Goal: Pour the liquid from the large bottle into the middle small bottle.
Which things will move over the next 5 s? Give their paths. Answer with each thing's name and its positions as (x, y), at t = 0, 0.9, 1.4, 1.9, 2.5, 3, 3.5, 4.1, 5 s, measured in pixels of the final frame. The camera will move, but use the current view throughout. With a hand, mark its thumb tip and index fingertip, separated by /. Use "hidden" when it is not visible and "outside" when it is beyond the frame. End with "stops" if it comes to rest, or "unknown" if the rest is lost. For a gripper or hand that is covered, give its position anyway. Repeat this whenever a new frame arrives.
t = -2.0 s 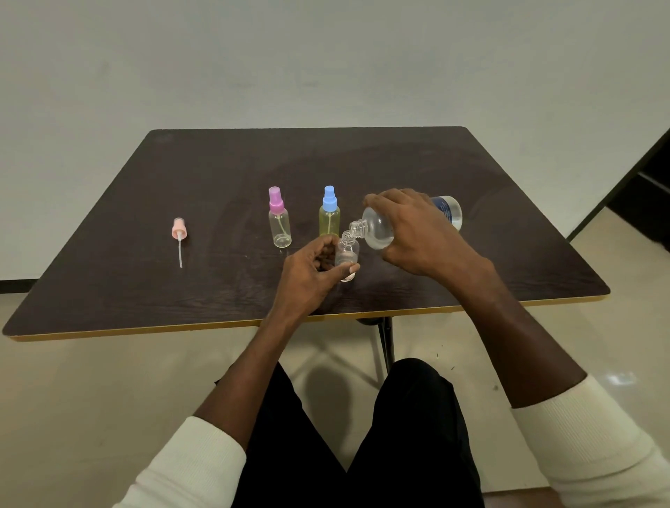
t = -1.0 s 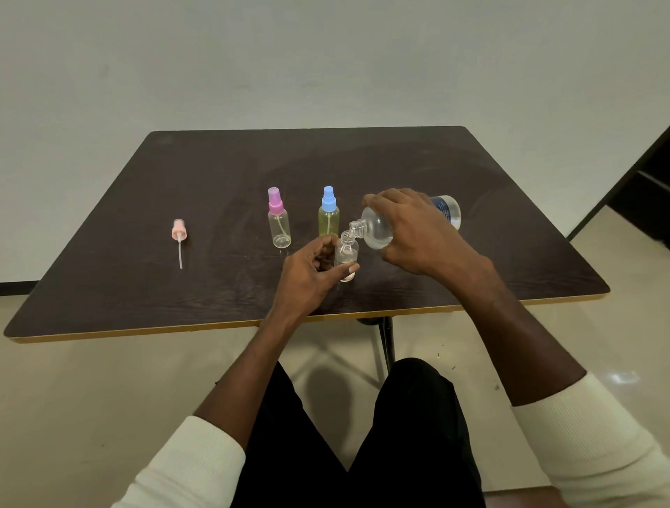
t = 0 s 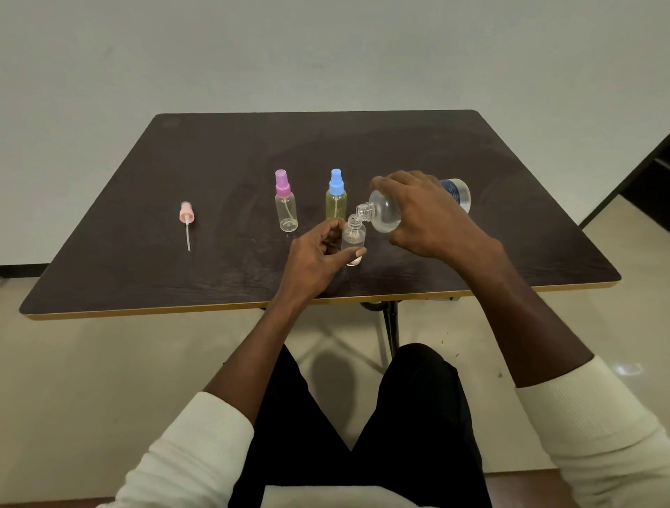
large clear labeled bottle: (418, 204) (418, 203) (417, 204) (418, 203) (418, 202) (415, 206) (400, 205) stops
right hand: (387, 231)/(374, 179) (387, 232)/(372, 180) (388, 232)/(372, 180) (388, 232)/(372, 178) (388, 230)/(372, 177) (387, 231)/(374, 178) (382, 231)/(384, 189) (387, 211)/(404, 173) (393, 209)/(399, 195)

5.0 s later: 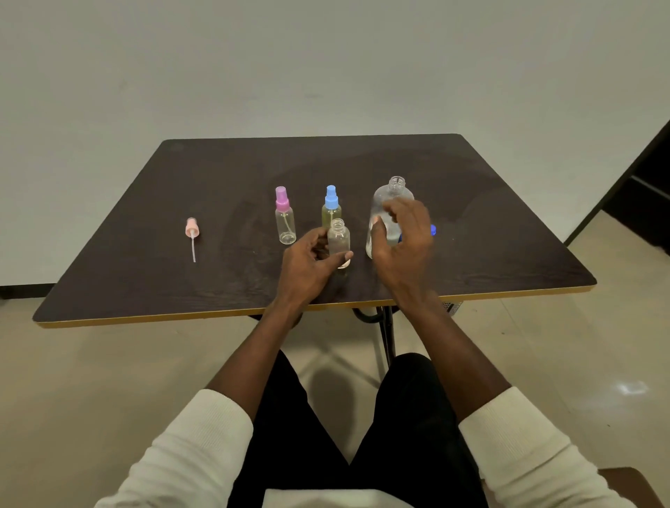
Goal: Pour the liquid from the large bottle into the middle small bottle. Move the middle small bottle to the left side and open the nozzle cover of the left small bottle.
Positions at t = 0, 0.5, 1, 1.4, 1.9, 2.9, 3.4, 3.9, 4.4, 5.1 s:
small clear bottle: (339, 244) (215, 231) (153, 218) (162, 216) stops
small clear bottle: (286, 225) (286, 225) (286, 225) (286, 225) (286, 225) (284, 225) (302, 242) (299, 249) stops
purple spray nozzle: (282, 199) (282, 199) (282, 199) (282, 199) (282, 199) (279, 199) (292, 211) stops
left hand: (350, 255)/(340, 233) (231, 238)/(212, 222) (168, 222)/(150, 211) (174, 221)/(158, 207) (171, 220)/(135, 208) (291, 218)/(277, 206) (299, 225)/(295, 212) (290, 219)/(297, 214) (288, 220)/(287, 208) (289, 218)/(295, 216)
right hand: (382, 219)/(387, 206) (262, 245)/(252, 245) (236, 241)/(228, 238) (238, 241)/(230, 236) (238, 240)/(231, 236) (313, 248)/(310, 240) (296, 248)/(299, 235) (295, 256)/(296, 241) stops

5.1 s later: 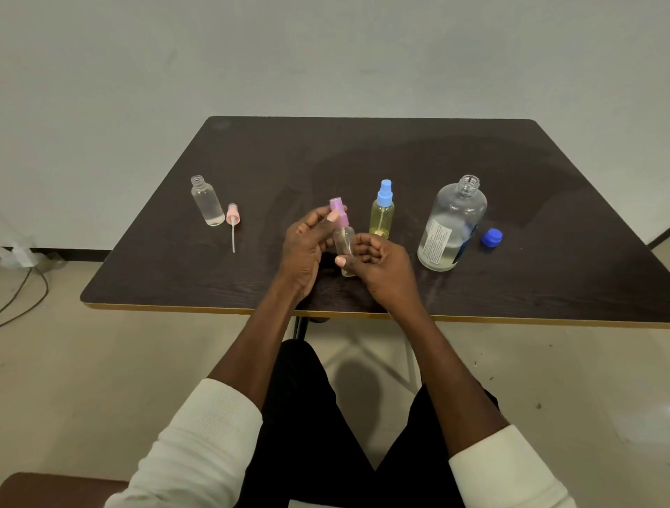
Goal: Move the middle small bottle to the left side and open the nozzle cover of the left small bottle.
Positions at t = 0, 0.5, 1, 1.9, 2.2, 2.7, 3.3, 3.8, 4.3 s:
purple spray nozzle: (338, 213) (340, 212) (340, 210) (333, 200) (319, 181) (330, 166) (296, 187) (286, 204) (282, 205)
left hand: (337, 216)/(344, 213) (334, 218)/(341, 211) (335, 218)/(341, 212) (333, 216)/(332, 205) (322, 198)/(321, 188) (332, 183)/(327, 176) (304, 188)/(295, 198) (282, 196)/(279, 210) (283, 196)/(278, 212)

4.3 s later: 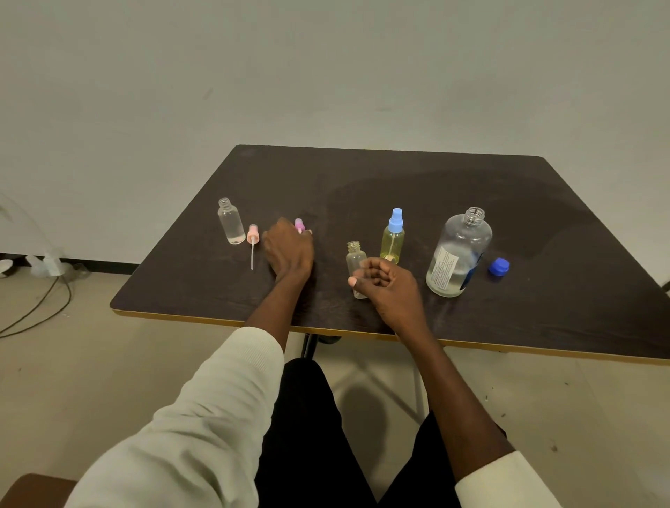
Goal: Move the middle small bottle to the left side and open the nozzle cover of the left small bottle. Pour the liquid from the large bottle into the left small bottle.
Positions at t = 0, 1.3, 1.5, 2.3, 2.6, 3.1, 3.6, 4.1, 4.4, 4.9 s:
large clear labeled bottle: (459, 253) (459, 253) (459, 253) (459, 253) (459, 253) (459, 253) (459, 252) (434, 260) (427, 259) (425, 266)
small clear bottle: (357, 269) (358, 268) (357, 269) (369, 269) (370, 274) (370, 274) (371, 276) (371, 275) (373, 277) (375, 280)
left hand: (300, 219)/(295, 233) (306, 221)/(297, 230) (307, 218)/(297, 223) (385, 273)/(372, 251) (383, 277)/(374, 255) (385, 281)/(375, 255) (386, 282)/(378, 258) (384, 282)/(374, 257) (385, 286)/(376, 262) (387, 289)/(380, 262)
right hand: (351, 280)/(357, 269) (351, 280)/(359, 268) (352, 280)/(357, 268) (372, 279)/(378, 266) (374, 286)/(377, 271) (431, 247)/(482, 240) (436, 234)/(488, 223) (408, 256)/(443, 217) (404, 274)/(421, 223) (402, 286)/(409, 231)

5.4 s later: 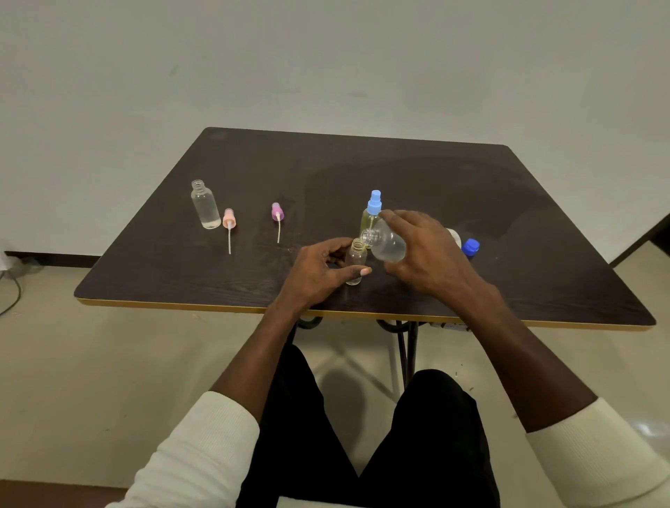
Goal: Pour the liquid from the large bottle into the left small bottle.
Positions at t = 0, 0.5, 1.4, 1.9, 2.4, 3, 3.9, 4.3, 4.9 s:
large clear labeled bottle: (408, 243) (408, 238) (412, 234) (413, 231) (414, 229) stops
right hand: (383, 263)/(383, 213) (384, 260)/(381, 208) (385, 259)/(380, 208) (386, 258)/(378, 209) (386, 256)/(377, 205) stops

